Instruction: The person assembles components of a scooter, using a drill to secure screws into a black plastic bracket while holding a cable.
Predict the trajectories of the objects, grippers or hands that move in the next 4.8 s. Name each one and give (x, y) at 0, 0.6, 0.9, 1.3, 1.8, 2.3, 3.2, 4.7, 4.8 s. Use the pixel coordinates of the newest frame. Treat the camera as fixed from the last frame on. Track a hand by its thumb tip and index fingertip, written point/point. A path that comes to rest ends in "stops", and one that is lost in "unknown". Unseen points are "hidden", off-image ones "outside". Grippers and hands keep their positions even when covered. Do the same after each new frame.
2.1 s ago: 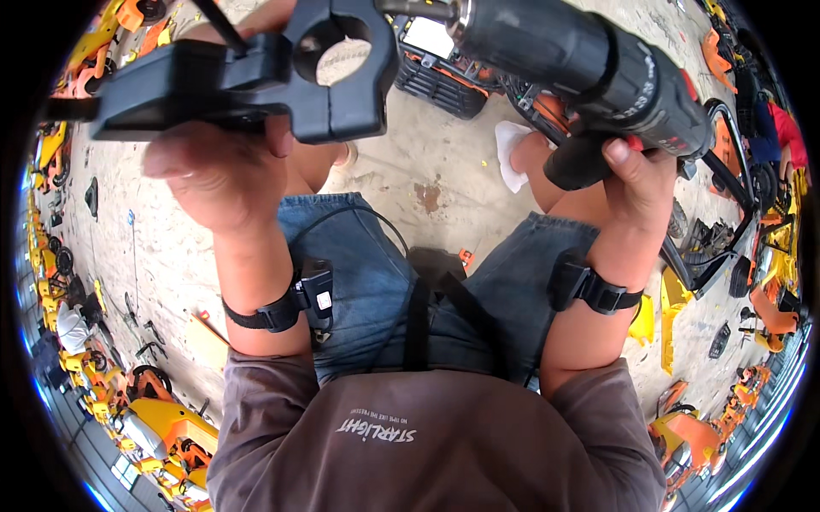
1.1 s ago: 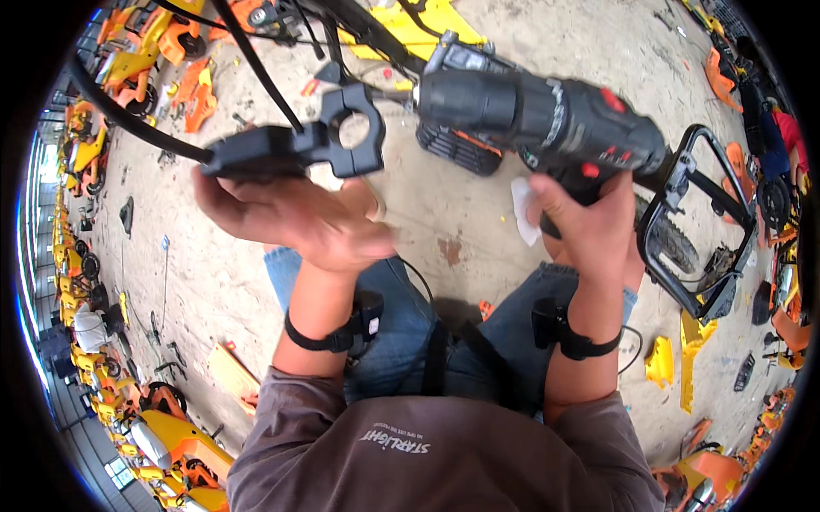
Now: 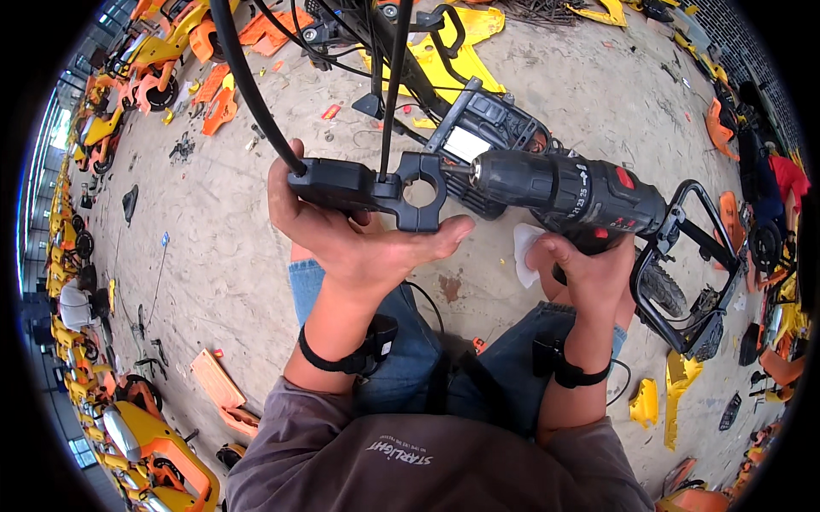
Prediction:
black cordless drill: (579, 192) (581, 196) (589, 205) (603, 257) (600, 235) (635, 211) (632, 184) (644, 203) (639, 198)
black brake lever bracket with cables: (374, 189) (374, 188) (380, 186) (391, 180) (396, 195) (407, 192) (445, 214) (433, 222) (446, 217)
left hand: (468, 226)/(277, 159) (450, 205)/(295, 151) (454, 208)/(300, 150) (473, 218)/(322, 129) (473, 234)/(315, 145) (480, 220)/(338, 144) (491, 240)/(395, 168) (459, 279)/(403, 169) (472, 265)/(421, 173)
right hand: (543, 238)/(587, 204) (556, 228)/(586, 201) (565, 229)/(590, 205) (615, 238)/(646, 224) (576, 234)/(618, 208) (596, 236)/(633, 205) (585, 223)/(609, 206) (613, 248)/(609, 187) (607, 242)/(601, 182)

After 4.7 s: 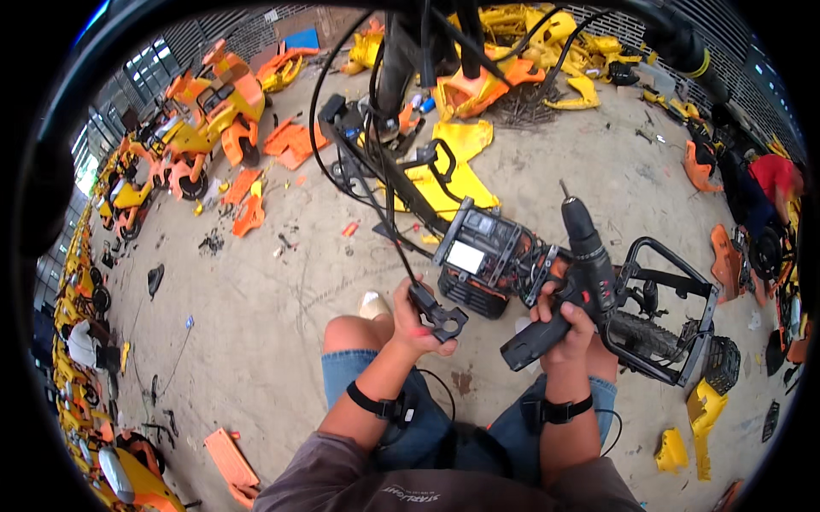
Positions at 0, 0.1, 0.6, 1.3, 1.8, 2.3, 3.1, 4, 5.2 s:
black cordless drill: (591, 269) (587, 266) (599, 283) (568, 276) (559, 267) (549, 263) (546, 265) (562, 272) (542, 269)
black brake lever bracket with cables: (436, 312) (446, 310) (464, 327) (473, 310) (487, 312) (488, 314) (489, 316) (377, 306) (351, 282)
left hand: (458, 353)/(413, 276) (470, 345)/(426, 279) (478, 359)/(451, 288) (486, 346)/(459, 275) (497, 344)/(475, 280) (494, 342)/(481, 282) (490, 344)/(482, 282) (404, 336)/(354, 271) (336, 278)/(351, 274)
right hand: (569, 309)/(564, 265) (565, 306)/(559, 264) (578, 330)/(567, 279) (563, 332)/(534, 280) (555, 313)/(528, 272) (543, 305)/(524, 270) (542, 308)/(521, 273) (549, 316)/(535, 275) (530, 316)/(520, 279)

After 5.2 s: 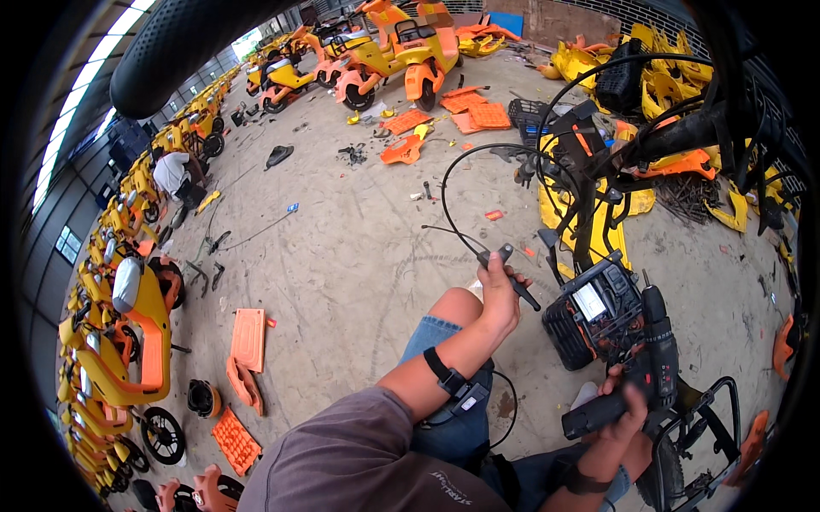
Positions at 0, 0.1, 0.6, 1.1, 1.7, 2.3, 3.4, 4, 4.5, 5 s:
black cordless drill: (660, 352) (660, 352) (657, 352) (649, 367) (622, 375) (607, 371) (615, 383) (610, 390) (619, 398) (618, 399)
black brake lever bracket with cables: (500, 265) (499, 266) (499, 270) (506, 269) (527, 294) (526, 290) (539, 299) (538, 304) (549, 313) (549, 315)
left hand: (491, 254)/(501, 258) (492, 255)/(502, 259) (501, 259)/(504, 263) (503, 269)/(501, 254) (535, 322)/(512, 251) (540, 314)/(508, 251) (559, 330)/(524, 256) (561, 335)/(522, 258) (567, 347)/(536, 268) (568, 349)/(535, 268)
right hand: (631, 386)/(637, 350) (631, 386)/(636, 351) (627, 387)/(634, 350) (610, 400)/(622, 355) (591, 413)/(601, 365) (581, 406)/(593, 360) (597, 411)/(604, 388) (596, 418)/(610, 394) (625, 414)/(626, 393) (623, 412)/(627, 387)

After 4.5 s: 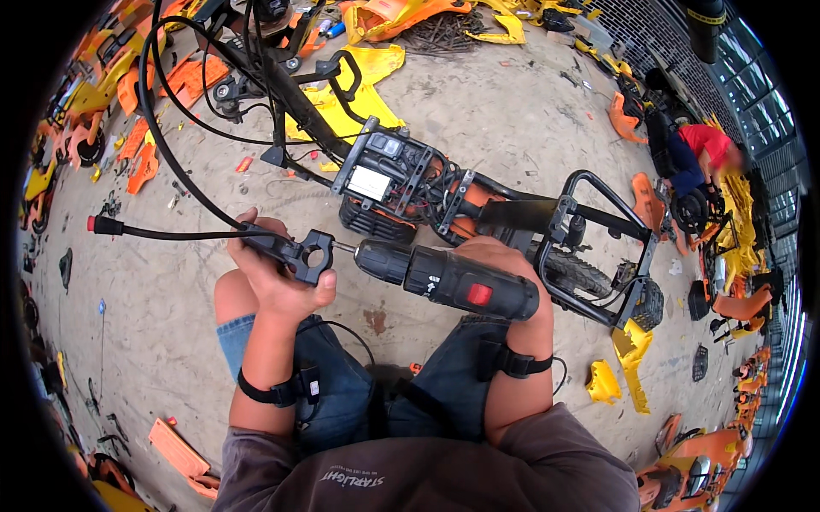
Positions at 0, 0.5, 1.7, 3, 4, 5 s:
black cordless drill: (448, 278) (448, 280) (409, 245) (424, 250) (424, 248) (414, 246)
black brake lever bracket with cables: (292, 251) (293, 253) (262, 245) (273, 243) (254, 238) (259, 239)
left hand: (340, 271)/(248, 214) (340, 273)/(247, 214) (310, 260)/(216, 223) (321, 258)/(230, 212) (290, 250)/(215, 213) (294, 238)/(221, 212)
right hand: (470, 291)/(455, 266) (467, 290)/(450, 259) (428, 300)/(404, 257) (433, 304)/(421, 247) (423, 301)/(403, 251) (417, 293)/(400, 254)

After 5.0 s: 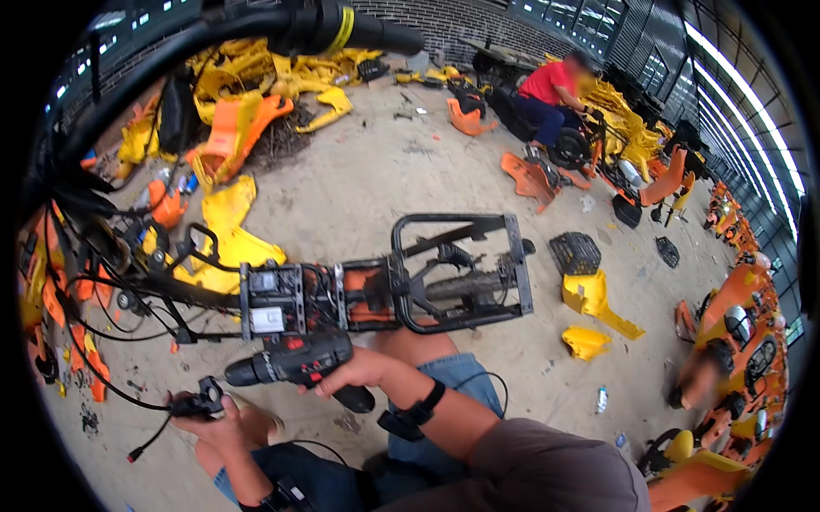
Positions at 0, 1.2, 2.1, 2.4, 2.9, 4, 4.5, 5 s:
black cordless drill: (292, 361) (301, 347) (311, 277) (315, 291) (306, 287) stops
black brake lever bracket with cables: (200, 403) (190, 403) (178, 395) (178, 395) (160, 411) (185, 401) (190, 395) (201, 388)
left hand: (221, 392)/(166, 394) (215, 390)/(156, 399) (201, 383)/(156, 396) (195, 382)/(154, 400) (173, 396)/(146, 412) (212, 390)/(154, 398) (220, 384)/(161, 392) (229, 380)/(169, 375)
right hand: (323, 391)/(295, 369) (327, 376)/(301, 349) (331, 289)/(321, 261) (311, 303)/(310, 279) (289, 306)/(287, 296) (312, 329)/(301, 319) (293, 302)/(273, 253) (583, 154)/(590, 78)

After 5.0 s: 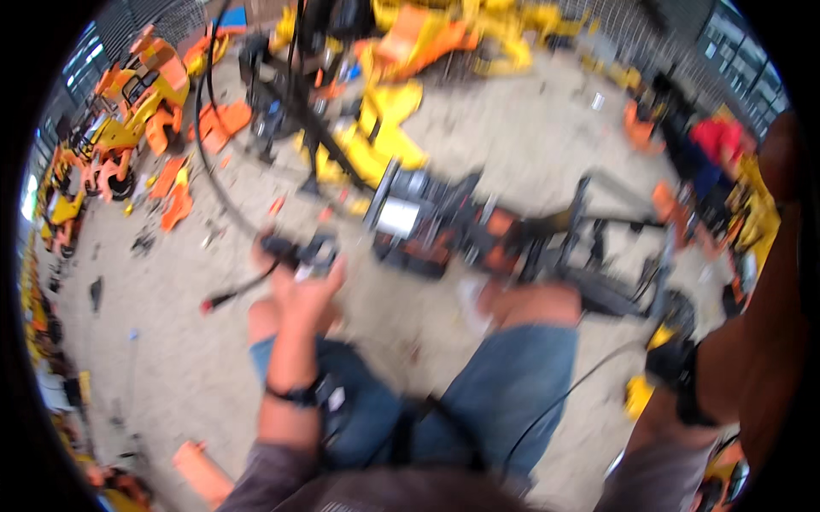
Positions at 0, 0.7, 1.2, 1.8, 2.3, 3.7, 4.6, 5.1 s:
black cordless drill: (457, 211) (457, 211) (457, 211) (457, 211) (453, 203) (467, 234) (469, 231) (457, 242)
black brake lever bracket with cables: (301, 253) (300, 260) (293, 270) (297, 266) (294, 276) (277, 251) (290, 269) (279, 271)
left hand: (337, 258)/(269, 226) (340, 260)/(279, 232) (328, 284)/(260, 250) (332, 276)/(266, 242) (326, 299)/(267, 246) (280, 232)/(279, 253) (294, 252)/(299, 266) (284, 252)/(287, 269)

